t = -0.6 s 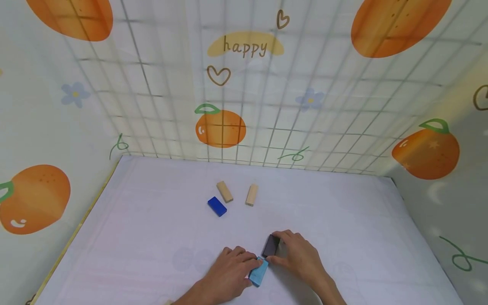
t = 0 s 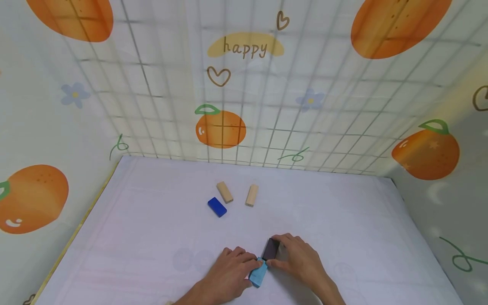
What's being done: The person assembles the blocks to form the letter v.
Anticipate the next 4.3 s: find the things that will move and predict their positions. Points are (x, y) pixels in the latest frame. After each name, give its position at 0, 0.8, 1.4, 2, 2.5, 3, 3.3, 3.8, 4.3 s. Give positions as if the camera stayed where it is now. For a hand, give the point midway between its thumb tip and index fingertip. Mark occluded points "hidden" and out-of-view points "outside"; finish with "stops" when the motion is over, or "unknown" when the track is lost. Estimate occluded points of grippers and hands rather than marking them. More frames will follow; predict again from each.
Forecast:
right hand: (284, 247) (282, 246) (282, 245) (282, 245) (282, 245) (284, 238) (290, 222) (286, 210) (284, 201)

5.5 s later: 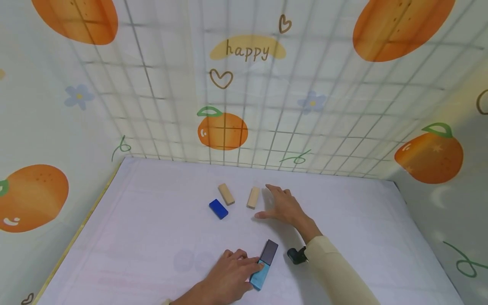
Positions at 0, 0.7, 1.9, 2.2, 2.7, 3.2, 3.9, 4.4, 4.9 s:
plain wooden block: (253, 197) (253, 197) (253, 197) (253, 197) (257, 199) (264, 202) (271, 210) (276, 219) (279, 227)
right hand: (276, 198) (273, 196) (270, 196) (270, 196) (273, 197) (280, 200) (287, 208) (291, 217) (294, 224)

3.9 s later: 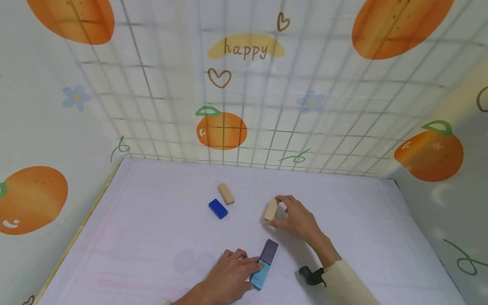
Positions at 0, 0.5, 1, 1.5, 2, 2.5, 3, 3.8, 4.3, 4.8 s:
plain wooden block: (271, 209) (275, 218) (278, 226) (279, 229) stops
right hand: (286, 207) (290, 216) (294, 223) stops

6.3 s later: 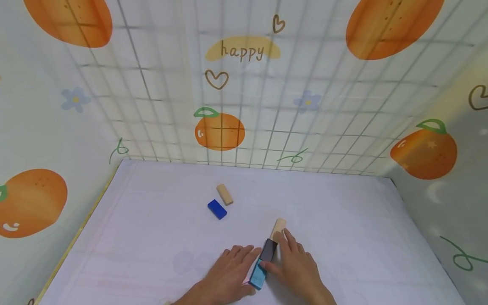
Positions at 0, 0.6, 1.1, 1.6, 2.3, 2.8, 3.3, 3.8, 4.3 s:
left hand: (274, 265) (273, 260) (267, 249) (254, 227) (243, 216) (235, 207) stops
right hand: (283, 244) (274, 255) (271, 254) stops

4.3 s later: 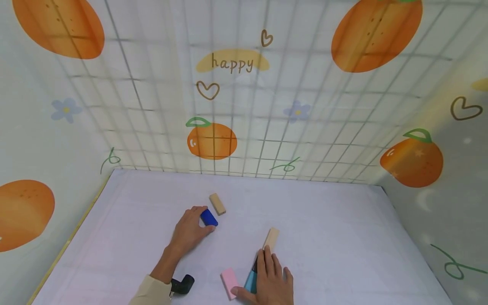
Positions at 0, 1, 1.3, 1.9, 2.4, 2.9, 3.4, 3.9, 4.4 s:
dark blue block: (209, 219) (210, 225) (212, 230) (215, 243) (216, 251) (218, 256) stops
left hand: (227, 214) (229, 221) (231, 225) (235, 237) (238, 247) (238, 253) (239, 253) (239, 253) (242, 252)

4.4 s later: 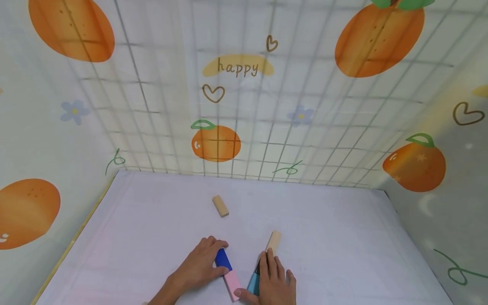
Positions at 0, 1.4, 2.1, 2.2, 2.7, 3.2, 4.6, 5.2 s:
left hand: (245, 254) (234, 227) (228, 201) (228, 200) (227, 198) (226, 197) (237, 204) (235, 204)

